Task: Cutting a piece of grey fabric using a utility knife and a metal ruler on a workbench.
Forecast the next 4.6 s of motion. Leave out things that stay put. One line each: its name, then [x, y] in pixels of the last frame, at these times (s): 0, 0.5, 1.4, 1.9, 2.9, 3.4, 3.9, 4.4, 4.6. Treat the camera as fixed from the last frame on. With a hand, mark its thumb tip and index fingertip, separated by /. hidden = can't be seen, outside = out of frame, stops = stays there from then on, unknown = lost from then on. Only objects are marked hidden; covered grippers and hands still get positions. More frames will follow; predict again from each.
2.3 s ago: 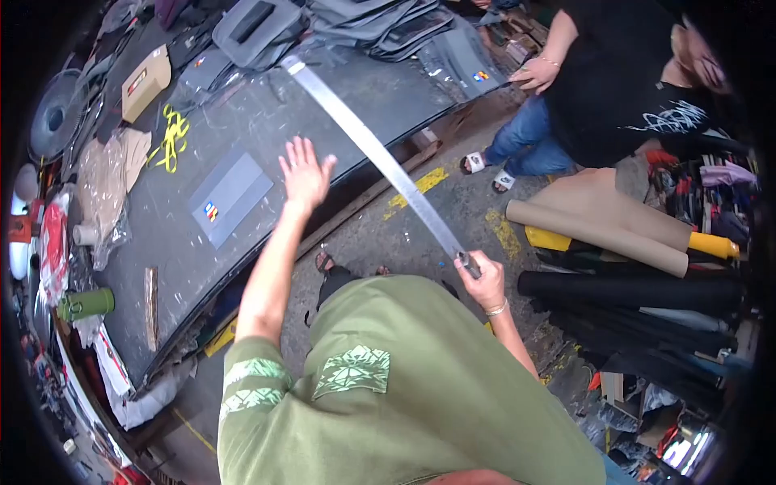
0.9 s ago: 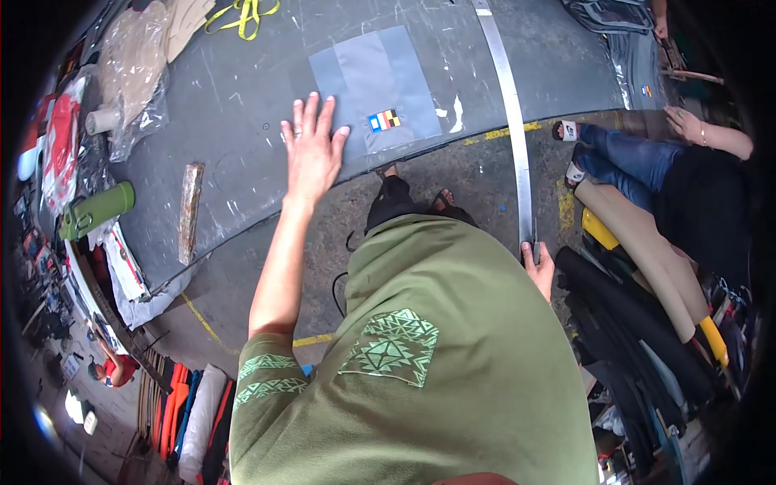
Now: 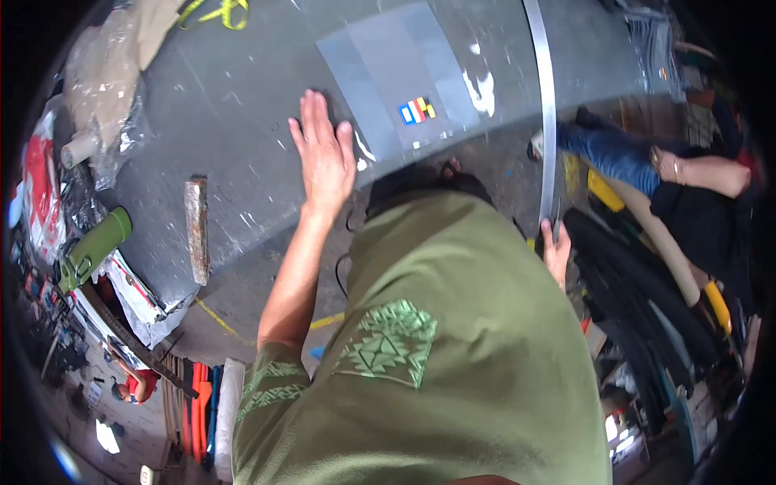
long metal ruler: [547, 97] [551, 128] [464, 62] [463, 74] [479, 89] [483, 92] [484, 94] [481, 91] [475, 93]
utility knife: [557, 228] [557, 230] [527, 179] [531, 183] [521, 130] [521, 125] stops
left hand: [351, 125]/[322, 95] [381, 154]/[333, 101] [418, 137]/[363, 83] [456, 47]/[430, 5] [460, 50]/[428, 4] [459, 51]/[428, 3] [459, 54]/[427, 3] [463, 60]/[434, 4] unknown
right hand: [549, 219]/[547, 226] [548, 224]/[544, 229] [517, 171]/[523, 181] [519, 177]/[524, 172] [502, 130]/[503, 138] [503, 123]/[506, 134] stops

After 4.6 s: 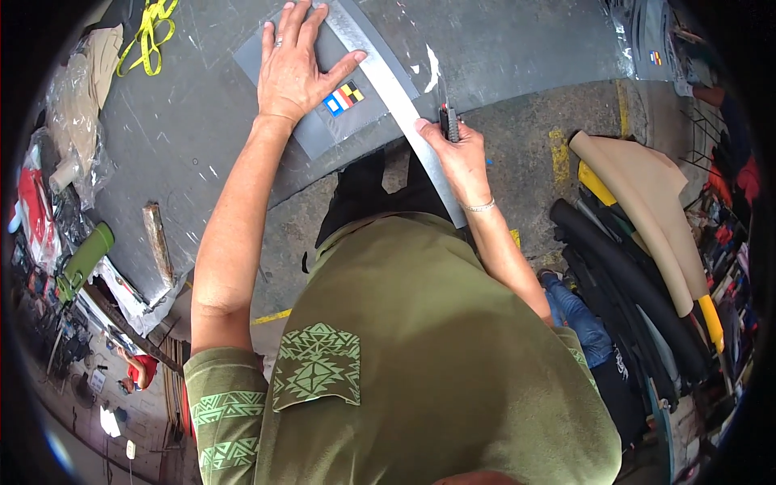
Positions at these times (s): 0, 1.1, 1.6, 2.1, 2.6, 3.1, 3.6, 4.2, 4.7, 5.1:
right hand: [421, 125]/[432, 139] [421, 118]/[421, 122] [421, 119]/[421, 122] [421, 119]/[420, 121] [421, 120]/[420, 122] [423, 123]/[428, 127] stops

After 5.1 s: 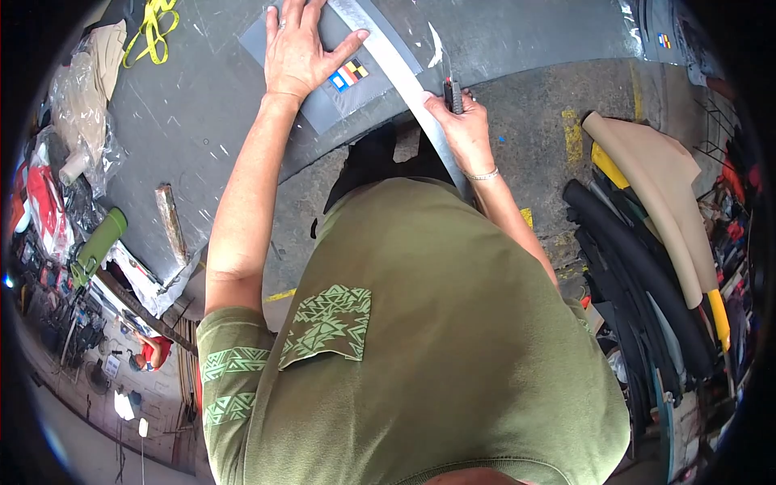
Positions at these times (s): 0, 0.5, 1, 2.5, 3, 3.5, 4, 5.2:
long metal ruler: [396, 72] [398, 73] [399, 72] [389, 62] [389, 60] [394, 56] [396, 52] [374, 36]
utility knife: [453, 93] [453, 93] [454, 93] [456, 99] [457, 100] [457, 91] [476, 73] [540, 178]
right hand: [429, 98]/[433, 105] [430, 96]/[437, 112] [430, 98]/[438, 112] [431, 101]/[441, 118] [431, 101]/[440, 117] [434, 94]/[442, 104] [459, 77]/[457, 91] [533, 180]/[532, 188]

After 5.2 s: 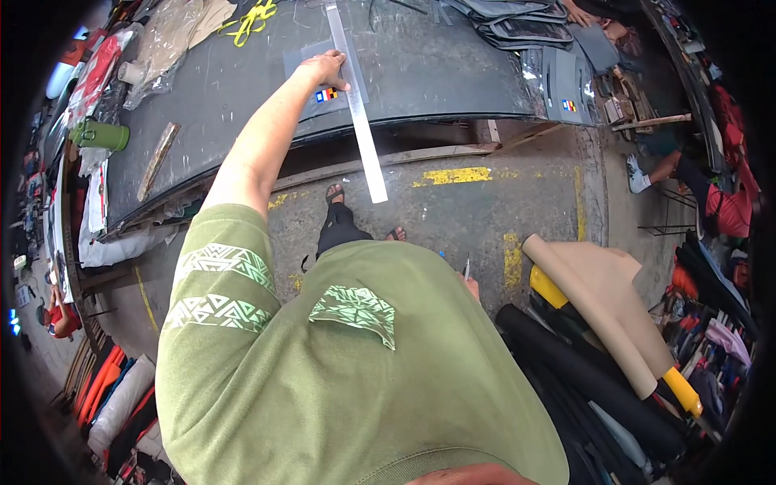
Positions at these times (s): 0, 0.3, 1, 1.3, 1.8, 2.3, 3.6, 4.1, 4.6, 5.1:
utility knife: [467, 270] [470, 239] [361, 67] [359, 64] [363, 64] [380, 117] [359, 148] [357, 155] [359, 161] [360, 163]
left hand: [349, 90]/[347, 56] [345, 90]/[343, 54] [357, 102]/[350, 63] [351, 101]/[349, 63] [354, 101]/[347, 63] [355, 101]/[344, 63] [354, 104]/[343, 62] stops
right hand: [459, 271]/[458, 281] [464, 238]/[470, 238] [367, 81]/[370, 58] [363, 74]/[366, 55] [367, 68]/[372, 52] [364, 120]/[382, 124] [364, 164]/[373, 143] [365, 167]/[372, 146] [367, 173]/[373, 148] [369, 178]/[374, 150]

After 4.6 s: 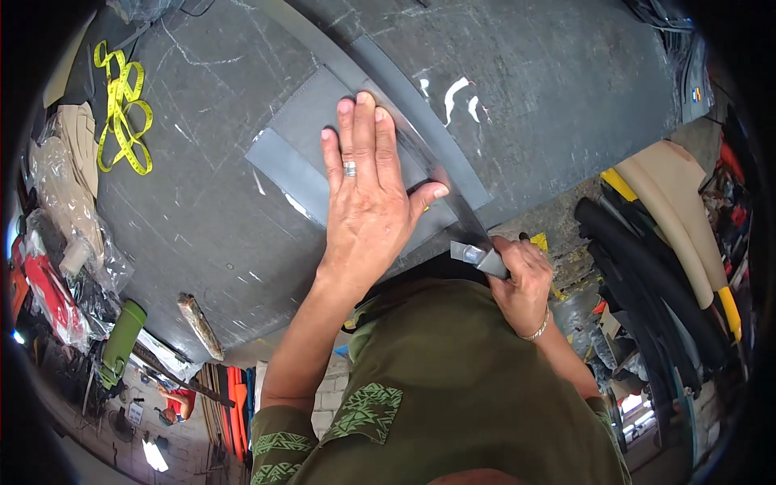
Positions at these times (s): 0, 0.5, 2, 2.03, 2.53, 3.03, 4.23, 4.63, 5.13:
long metal ruler: [412, 143] [422, 150] [412, 135] [412, 135] [412, 136] [449, 177] [455, 180] [447, 178] [446, 183]
utility knife: [483, 259] [483, 258] [491, 237] [490, 238] [494, 234] [506, 215] [509, 218] [512, 191] [419, 101]
right hand: [496, 269]/[498, 241] [498, 271]/[499, 241] [482, 248]/[495, 230] [482, 248]/[495, 230] [484, 243]/[494, 229] [486, 217]/[490, 218] [486, 219]/[493, 217] [508, 207]/[517, 161] [447, 127]/[426, 79]

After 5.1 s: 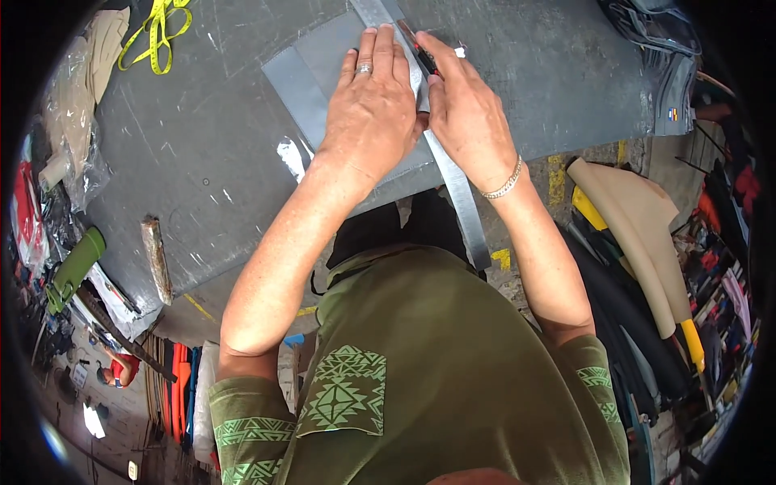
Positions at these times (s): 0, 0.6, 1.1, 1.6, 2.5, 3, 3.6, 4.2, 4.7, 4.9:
long metal ruler: [429, 133] [430, 133] [431, 134] [434, 137] [443, 143] stops
utility knife: [421, 53] [422, 58] [422, 58] [423, 57] [459, 134] [486, 150] [557, 86] [445, 96] [446, 100] [446, 103]
right hand: [439, 79]/[430, 37] [442, 83]/[431, 40] [440, 84]/[429, 39] [443, 76]/[424, 33] [478, 160]/[465, 116] [499, 174]/[507, 127] [589, 56]/[574, 29] outside/[418, 31] outside/[418, 28] outside/[417, 29]

